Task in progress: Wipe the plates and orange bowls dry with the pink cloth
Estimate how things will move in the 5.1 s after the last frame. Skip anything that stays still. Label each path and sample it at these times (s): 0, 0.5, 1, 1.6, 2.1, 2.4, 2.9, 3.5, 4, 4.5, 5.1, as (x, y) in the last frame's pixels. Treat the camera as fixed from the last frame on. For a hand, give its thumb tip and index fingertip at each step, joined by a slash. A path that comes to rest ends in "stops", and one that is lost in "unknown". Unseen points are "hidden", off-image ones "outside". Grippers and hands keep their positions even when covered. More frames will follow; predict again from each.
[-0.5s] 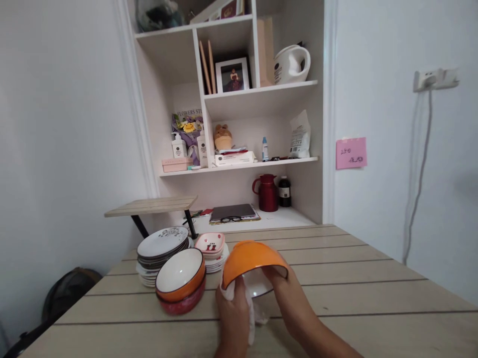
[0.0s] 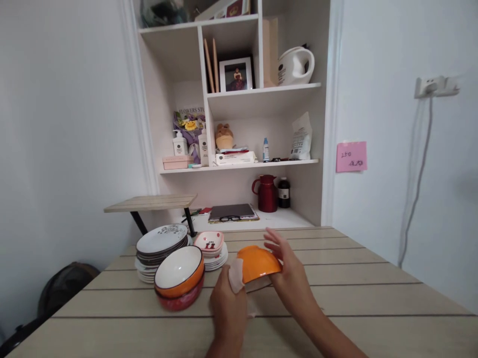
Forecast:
pale pink cloth: (236, 276) (232, 282) (247, 309) (239, 278) (233, 282) (244, 309) (244, 308) (236, 276) (244, 279) (231, 282) (253, 310)
left hand: (235, 283)/(238, 270) (240, 278)/(233, 263) (236, 272)/(232, 267) (239, 281)/(242, 272) (237, 281)/(233, 262) (237, 275)/(230, 263) (231, 274)/(230, 269) (235, 282)/(234, 266) (237, 286)/(240, 270) (237, 279)/(234, 265) (240, 277)/(238, 268)
right hand: (268, 263)/(265, 234) (266, 268)/(255, 248) (257, 260)/(251, 246) (275, 273)/(255, 248) (267, 271)/(255, 250) (265, 269)/(256, 249) (257, 262)/(249, 247) (269, 266)/(260, 239) (273, 275)/(257, 254) (268, 271)/(261, 251) (262, 259)/(260, 246)

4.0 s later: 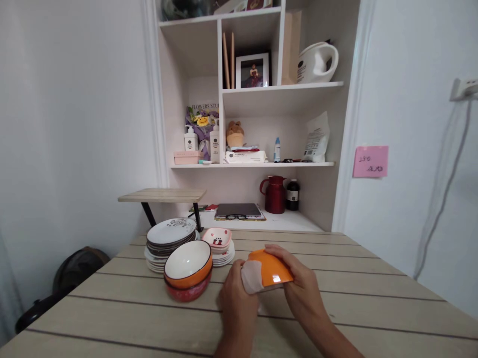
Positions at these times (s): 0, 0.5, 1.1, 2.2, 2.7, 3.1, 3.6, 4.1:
orange bowl with white inside: (269, 270) (268, 269) (266, 265) (267, 268) (257, 265) (263, 265) stops
pale pink cloth: (252, 276) (239, 278) (261, 308) (243, 278) (256, 308) (242, 283) (242, 274) (247, 274)
left hand: (245, 282)/(248, 267) (246, 276)/(243, 262) (249, 274)/(246, 265) (248, 279)/(242, 262) (242, 266)/(240, 261) (242, 271)/(241, 262) (239, 279)/(240, 263) (237, 281)/(243, 266)
right hand: (284, 276)/(268, 253) (280, 271)/(272, 250) (274, 258)/(271, 245) (282, 271)/(269, 248) (271, 260)/(261, 246) (277, 262)/(271, 242) (290, 270)/(270, 247) (282, 273)/(268, 241)

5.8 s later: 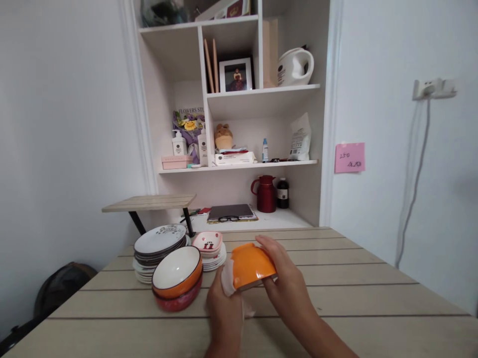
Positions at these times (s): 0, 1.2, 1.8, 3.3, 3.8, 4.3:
orange bowl with white inside: (252, 266) (254, 271) (256, 270) (259, 273) (252, 271) (251, 276)
pale pink cloth: hidden (243, 279) (241, 278) (244, 279) (241, 308) (239, 309)
right hand: (272, 274)/(256, 241) (265, 275)/(248, 248) (274, 272)/(252, 250) (272, 279)/(254, 245) (262, 270)/(253, 250) (260, 263)/(259, 257)

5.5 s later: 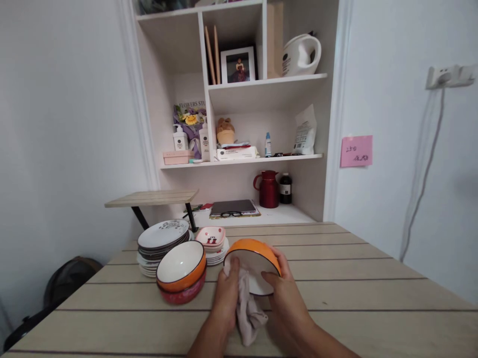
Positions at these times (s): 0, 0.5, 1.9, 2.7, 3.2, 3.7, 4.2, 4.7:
pale pink cloth: (247, 306) (240, 307) hidden (244, 279) (238, 283) (254, 303) (255, 311) (244, 275)
left hand: (239, 256)/(245, 258) (230, 263)/(225, 250) unknown
right hand: (265, 274)/(265, 246) (267, 269)/(257, 239) (259, 274)/(258, 244) (274, 274)/(257, 239) (266, 272)/(255, 246) (259, 261)/(258, 241) (261, 263)/(259, 242) (269, 275)/(252, 242)

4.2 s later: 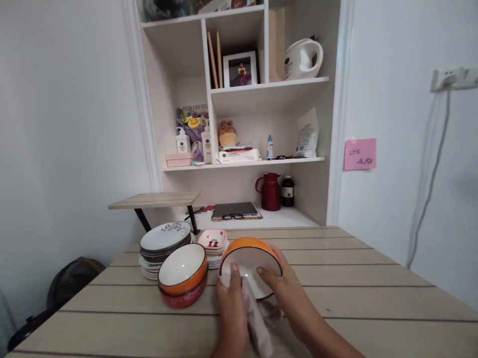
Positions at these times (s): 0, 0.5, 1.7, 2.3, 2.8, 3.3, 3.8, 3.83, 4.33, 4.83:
pale pink cloth: (257, 315) (245, 279) (255, 312) (246, 278) (248, 306) (257, 314) (247, 276) (246, 275) (259, 306) (255, 311)
left hand: (235, 263)/(235, 263) (241, 290)/(241, 256) (239, 264)/(238, 261) (240, 285)/(244, 258) (240, 268)/(234, 256) (238, 267)/(236, 262) (239, 284)/(241, 257) (239, 283)/(241, 256) (242, 264)/(242, 255) (240, 265)/(239, 259)
right hand: (262, 267)/(260, 245) (271, 279)/(254, 246) (259, 267)/(258, 245) (272, 282)/(251, 250) (265, 270)/(257, 250) (263, 260)/(260, 243) (274, 282)/(251, 253) (273, 282)/(251, 253) (266, 267)/(260, 244) (263, 261)/(262, 243)

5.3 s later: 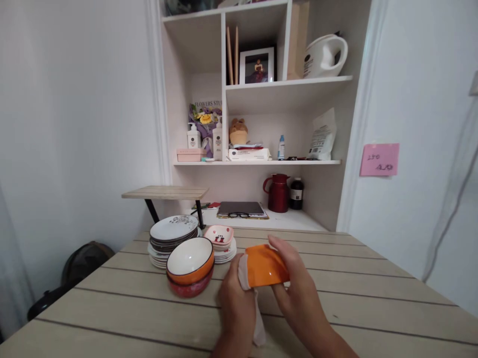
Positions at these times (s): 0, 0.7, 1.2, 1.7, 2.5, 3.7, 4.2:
orange bowl with white inside: (265, 266) (261, 267) (257, 265) (264, 271) (275, 262) (292, 251) (280, 259)
pale pink cloth: (250, 291) (259, 309) (261, 315) (248, 294) (245, 293) (262, 295) (242, 275)
left hand: (245, 281)/(242, 254) (246, 263)/(245, 256) (241, 260)/(239, 258) (241, 283)/(247, 257) (221, 247)/(229, 240) (268, 302)/(256, 262) (240, 272)/(242, 266)
right hand: (276, 274)/(269, 240) (275, 269)/(267, 246) (271, 260)/(266, 244) (278, 283)/(257, 251) (282, 253)/(264, 254) (297, 264)/(294, 249) (287, 266)/(280, 255)

